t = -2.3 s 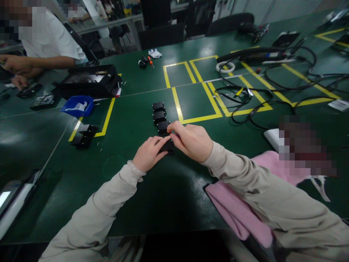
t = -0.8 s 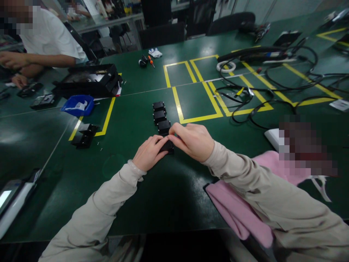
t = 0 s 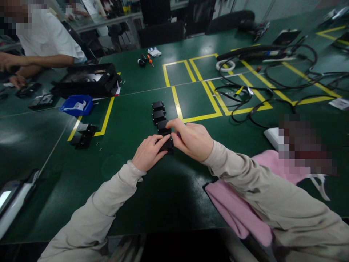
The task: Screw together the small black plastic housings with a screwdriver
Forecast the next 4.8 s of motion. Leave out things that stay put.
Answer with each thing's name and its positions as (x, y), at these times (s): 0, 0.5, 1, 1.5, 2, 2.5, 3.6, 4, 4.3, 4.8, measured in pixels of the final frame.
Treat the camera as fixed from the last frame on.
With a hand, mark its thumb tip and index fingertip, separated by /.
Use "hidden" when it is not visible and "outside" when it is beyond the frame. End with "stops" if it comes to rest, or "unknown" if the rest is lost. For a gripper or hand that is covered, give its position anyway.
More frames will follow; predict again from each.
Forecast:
small screwdriver: (173, 132) (173, 132) (173, 132) (173, 135) (174, 135) (177, 139) hidden hidden hidden hidden
left hand: (166, 151)/(169, 138) (166, 151)/(168, 138) (166, 151)/(168, 138) (168, 149)/(168, 140) (170, 148)/(169, 145) stops
right hand: (171, 133)/(168, 128) (168, 134)/(169, 131) (170, 134)/(168, 129) (167, 137)/(167, 132) stops

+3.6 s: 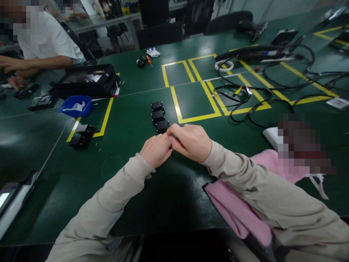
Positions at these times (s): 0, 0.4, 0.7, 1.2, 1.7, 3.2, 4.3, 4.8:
small screwdriver: hidden hidden hidden hidden (176, 135) (184, 129) (184, 129) (184, 125)
left hand: (170, 148)/(169, 145) (169, 148)/(170, 144) (170, 147)/(170, 145) (170, 146)/(170, 144) (170, 147)/(169, 145) (97, 148)/(95, 149) (96, 147)/(99, 146) (105, 137)/(105, 132)
right hand: (167, 137)/(168, 135) (171, 135)/(167, 133) (168, 138)/(167, 135) (168, 136)/(167, 134) (171, 135)/(169, 132) (183, 119)/(180, 120) (182, 120)/(179, 121) (182, 117)/(180, 117)

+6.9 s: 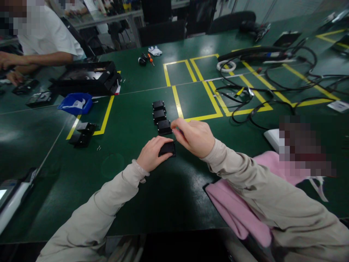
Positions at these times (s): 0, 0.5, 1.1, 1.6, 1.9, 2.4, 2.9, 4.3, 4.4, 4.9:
small screwdriver: (177, 131) (176, 128) (175, 129) (172, 130) (168, 124) (171, 124) (173, 129) (170, 128) (170, 128) (171, 131)
right hand: (172, 129)/(173, 128) (173, 128)/(171, 126) (170, 127)/(172, 129) (163, 129)/(168, 128) (163, 123)/(163, 121) (167, 123)/(166, 123) (166, 128)/(168, 127) (168, 126)/(166, 124) (167, 127)/(166, 124) (166, 129)/(167, 127)

